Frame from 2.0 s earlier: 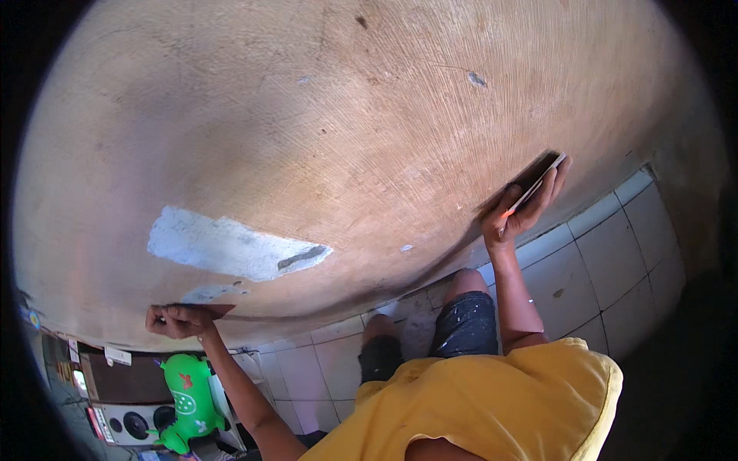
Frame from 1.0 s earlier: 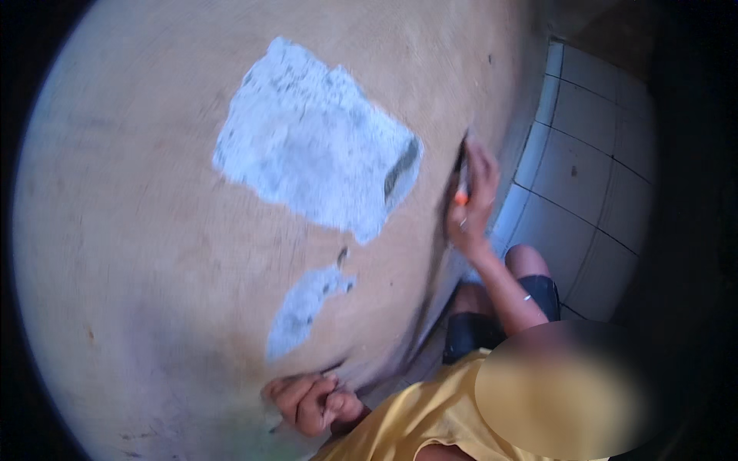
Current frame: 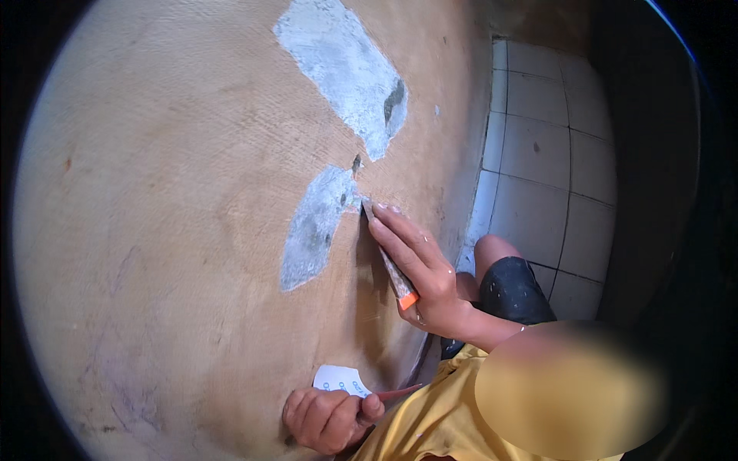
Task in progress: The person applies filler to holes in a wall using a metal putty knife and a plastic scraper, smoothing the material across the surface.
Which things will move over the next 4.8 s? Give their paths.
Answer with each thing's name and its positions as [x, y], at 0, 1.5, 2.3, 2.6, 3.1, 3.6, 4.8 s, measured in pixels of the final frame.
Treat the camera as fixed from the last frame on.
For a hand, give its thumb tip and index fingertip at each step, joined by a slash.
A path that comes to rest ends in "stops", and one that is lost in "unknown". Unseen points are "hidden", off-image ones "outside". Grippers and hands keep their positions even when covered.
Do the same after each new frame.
metal putty knife with orange grip: [389, 258] [335, 237] [320, 243] [317, 236] [327, 203] [328, 237] [312, 228]
red plastic scraper with white label: [360, 390] [296, 387] [281, 397] [274, 395] [278, 389] [282, 391] [269, 393]
left hand: [373, 391]/[352, 395] [297, 385]/[286, 392] [279, 395]/[269, 401] [274, 391]/[264, 402] [278, 386]/[271, 397] [283, 387]/[273, 399] [265, 382]/[257, 398]
right hand: [381, 279]/[377, 220] [335, 246]/[303, 198] [332, 245]/[298, 204] [332, 251]/[290, 199] [336, 220]/[295, 168] [334, 240]/[293, 198] [322, 221]/[277, 170]

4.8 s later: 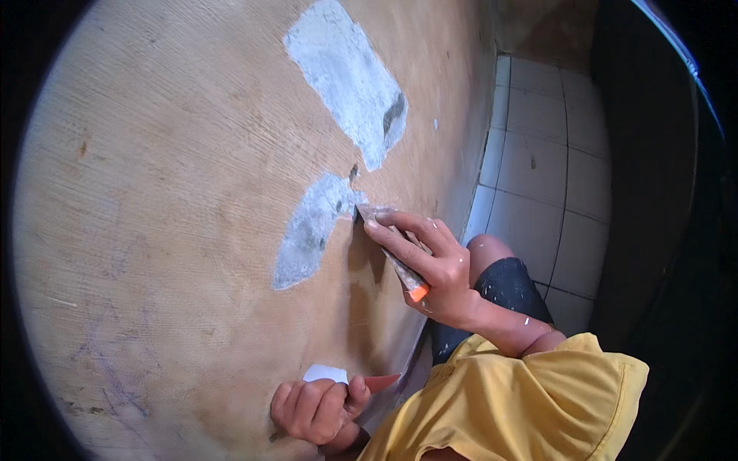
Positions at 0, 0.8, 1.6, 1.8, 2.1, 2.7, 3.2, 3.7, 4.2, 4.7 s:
metal putty knife with orange grip: [392, 252] [394, 248] [398, 250] [397, 255] [403, 229] [406, 250] [413, 260] [404, 252] [383, 205] [397, 258]
red plastic scraper with white label: [351, 381] [358, 381] [356, 375] [359, 381] [359, 376] [361, 376] [368, 386] [358, 379] [360, 356] [366, 377]
left hand: [352, 372]/[334, 389] [361, 371]/[346, 388] [360, 365]/[344, 384] [361, 369]/[344, 386] [360, 366]/[345, 384] [364, 364]/[348, 384] [370, 375]/[354, 392] [360, 367]/[343, 386] [348, 341]/[336, 362] [355, 364]/[340, 381]
right hand: [392, 245]/[374, 208] [398, 255]/[378, 220] [400, 262]/[379, 230] [399, 261]/[381, 229] [402, 248]/[384, 210] [406, 258]/[389, 227] [411, 260]/[395, 230] [402, 259]/[384, 229] [386, 226]/[372, 189] [397, 257]/[380, 223]

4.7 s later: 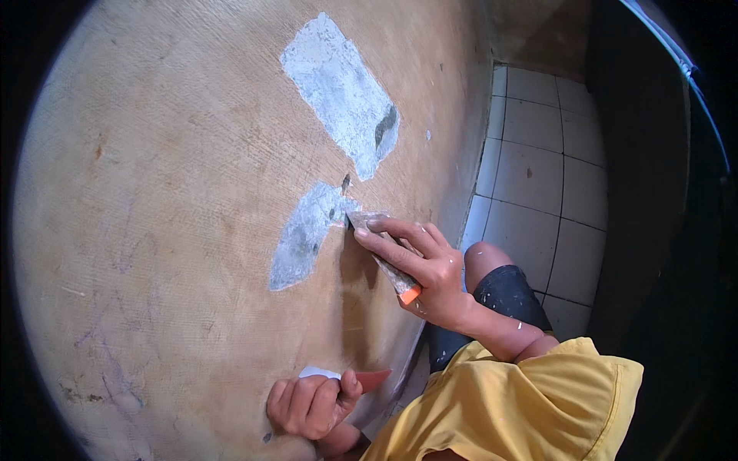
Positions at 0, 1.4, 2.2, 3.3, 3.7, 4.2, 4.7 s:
metal putty knife with orange grip: [384, 258] [390, 126] [374, 147] [375, 119] [370, 120] [365, 113] [390, 87]
red plastic scraper with white label: [354, 379] [341, 378] [347, 368] stops
left hand: [342, 365]/[329, 384] [341, 371]/[333, 386] [328, 355]/[319, 377] stops
right hand: [385, 259]/[365, 223] [361, 109]/[423, 88] [348, 130]/[405, 109] [349, 105]/[402, 98] [353, 92]/[403, 91] [353, 87]/[396, 86] [359, 81]/[400, 79]

